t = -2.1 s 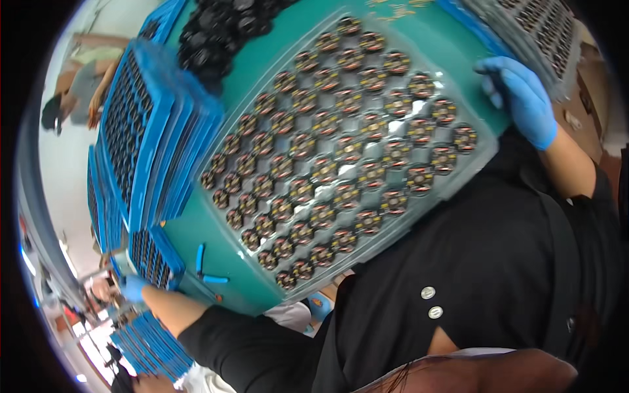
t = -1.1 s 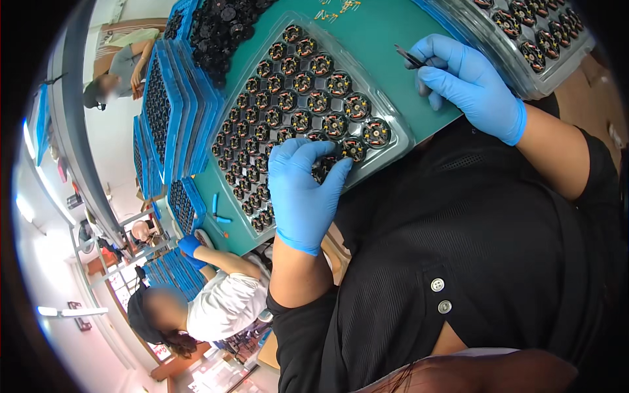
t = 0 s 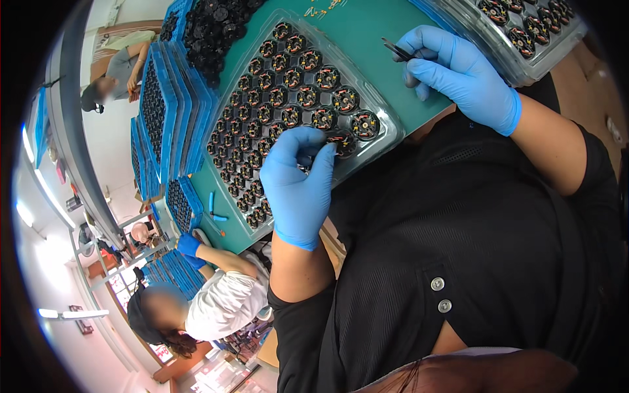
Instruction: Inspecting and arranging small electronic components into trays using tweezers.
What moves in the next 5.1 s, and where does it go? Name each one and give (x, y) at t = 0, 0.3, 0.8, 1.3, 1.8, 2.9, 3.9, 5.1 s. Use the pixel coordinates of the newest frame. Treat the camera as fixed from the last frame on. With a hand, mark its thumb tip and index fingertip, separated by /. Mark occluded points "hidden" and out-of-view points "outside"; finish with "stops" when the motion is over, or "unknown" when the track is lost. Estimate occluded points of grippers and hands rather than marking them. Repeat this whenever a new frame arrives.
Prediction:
black metal tweezers: (402, 52) (381, 118) (384, 130) (388, 131) (378, 133) (369, 175) (375, 172) (379, 151)
round black component with copper coils: (340, 143) (343, 159) (356, 164) (358, 165) (342, 165) (347, 169) (349, 186) (345, 155)
left hand: (332, 151)/(321, 139) (333, 162)/(320, 133) (349, 170)/(337, 135) (354, 173)/(339, 138) (349, 183)/(323, 140) (352, 195)/(320, 156) (326, 209)/(335, 152) (357, 167)/(318, 136)
right hand: (409, 66)/(394, 58) (379, 147)/(366, 129) (377, 166)/(367, 144) (380, 168)/(368, 145) (386, 159)/(371, 146) (387, 186)/(382, 174) (393, 172)/(398, 165) (384, 161)/(378, 158)

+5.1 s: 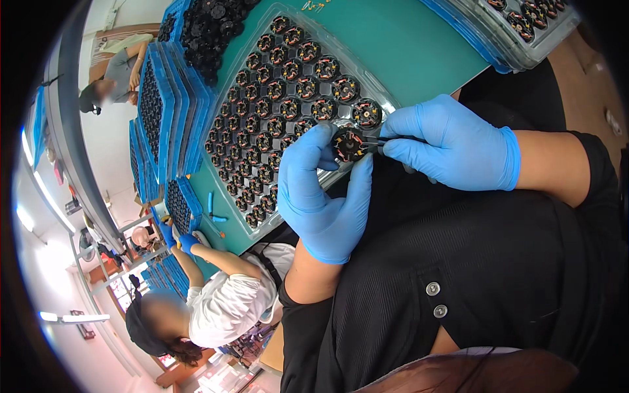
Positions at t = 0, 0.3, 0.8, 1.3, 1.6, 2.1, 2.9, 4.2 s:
round black component with copper coils: (350, 144) (351, 145) (360, 147) (360, 145) (360, 146) (361, 145) (361, 148) (368, 148)
left hand: (362, 159)/(320, 125) (361, 163)/(309, 125) (371, 158)/(322, 122) (371, 157)/(325, 119) (368, 162)/(325, 120) (371, 159)/(327, 122) (373, 161)/(328, 122) (378, 157)/(349, 127)
right hand: (390, 151)/(384, 149) (395, 150)/(389, 146) (400, 143)/(396, 138) (404, 144)/(402, 136) (404, 143)/(399, 134) (404, 144)/(402, 135) (427, 134)/(410, 116) (428, 142)/(412, 124)

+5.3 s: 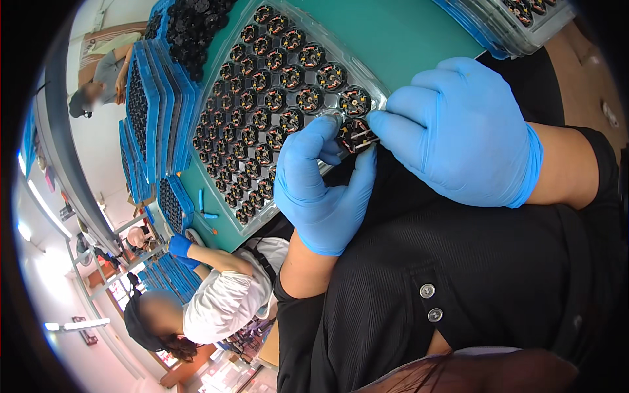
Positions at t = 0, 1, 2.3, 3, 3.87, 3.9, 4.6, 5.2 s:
black metal tweezers: (371, 140) (371, 144) (372, 141) (377, 127) (367, 153) (367, 152) (386, 49) (387, 53)
round black component with copper coils: (355, 136) (359, 135) (365, 137) (339, 138) (338, 145) (338, 145) (303, 128) (330, 125)
left hand: (367, 148)/(333, 120) (368, 150)/(339, 115) (373, 152)/(345, 117) (355, 155)/(308, 118) (320, 165)/(309, 114) (319, 165)/(310, 114) (316, 135)/(290, 112) (329, 132)/(314, 110)
right hand: (413, 138)/(392, 118) (412, 146)/(396, 131) (415, 137)/(402, 125) (398, 132)/(391, 116) (394, 155)/(401, 142) (394, 155)/(399, 141) (389, 59)/(382, 48) (389, 64)/(380, 52)

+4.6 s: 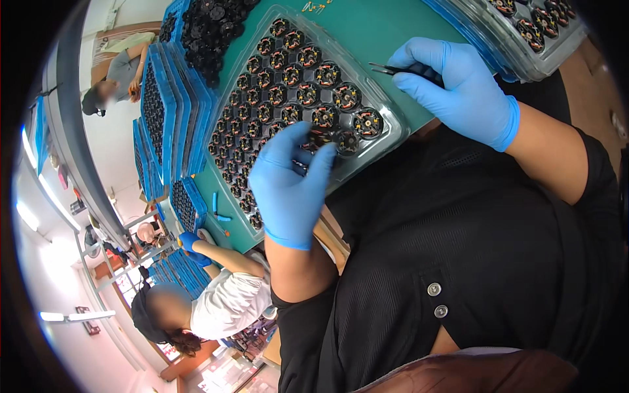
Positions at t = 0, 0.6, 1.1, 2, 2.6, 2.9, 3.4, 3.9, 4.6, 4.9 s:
round black component with copper coils: (317, 143) (343, 140) stops
round black component with copper coils: hidden hidden hidden hidden (324, 158) (324, 158) (324, 158) (324, 159) (308, 158) (310, 160)
left hand: (330, 150)/(305, 127) (342, 148)/(328, 127) (353, 143)/(343, 119) (353, 141)/(339, 123) (312, 170)/(299, 157) (325, 174)/(305, 160) (329, 172)/(309, 159) (331, 168)/(311, 154) (319, 172)/(294, 146) (319, 175)/(295, 150)

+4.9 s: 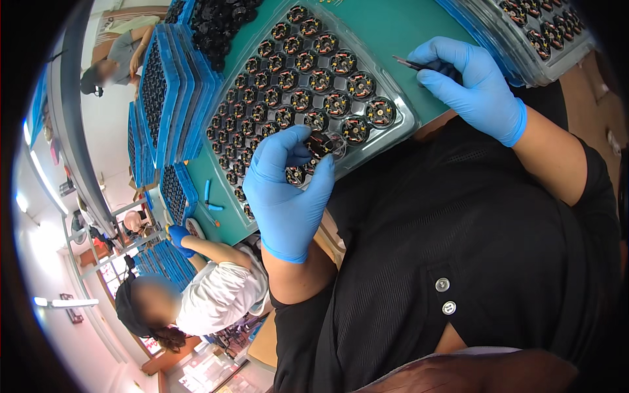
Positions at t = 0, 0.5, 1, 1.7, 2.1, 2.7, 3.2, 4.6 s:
black metal tweezers: (418, 66) (398, 142) (399, 142) (402, 143) (400, 142) (392, 154) (388, 162) (390, 163)
round black component with copper coils: (319, 144) (349, 148) (359, 151) (363, 152) (363, 152) (362, 155) (376, 152) (378, 154)
left hand: (325, 162)/(304, 134) (351, 166)/(334, 128) (361, 168)/(348, 130) (371, 171)/(336, 117) (368, 173)/(339, 116) (359, 177)/(336, 127) (363, 182)/(345, 132) (360, 185)/(344, 136)
right hand: (420, 80)/(409, 67) (410, 153)/(399, 136) (411, 153)/(413, 139) (414, 154)/(419, 140) (414, 151)/(408, 137) (408, 159)/(411, 147) (412, 167)/(415, 157) (416, 167)/(415, 155)

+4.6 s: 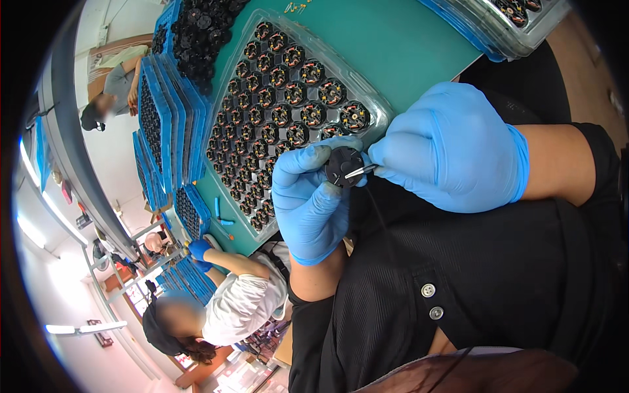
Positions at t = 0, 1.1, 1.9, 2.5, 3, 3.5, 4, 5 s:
black metal tweezers: (367, 169) (367, 158) (367, 166) (384, 52) (394, 107) (366, 157) (381, 65) (387, 68)
round black component with copper coils: (345, 166) (338, 175) (337, 168) (317, 157) (298, 167) (313, 170) (315, 158) (322, 155)
left hand: (335, 197)/(314, 151) (315, 199)/(313, 147) (316, 192)/(312, 146) (322, 164)/(299, 145) (291, 193)/(272, 148) (303, 196)/(285, 154) (317, 170)/(297, 150) (309, 142)/(286, 136)
right hand: (396, 169)/(389, 158) (394, 159)/(392, 148) (396, 167)/(387, 154) (395, 66)/(390, 60) (390, 124)/(375, 107) (387, 163)/(381, 149) (392, 75)/(381, 62) (389, 80)/(384, 69)

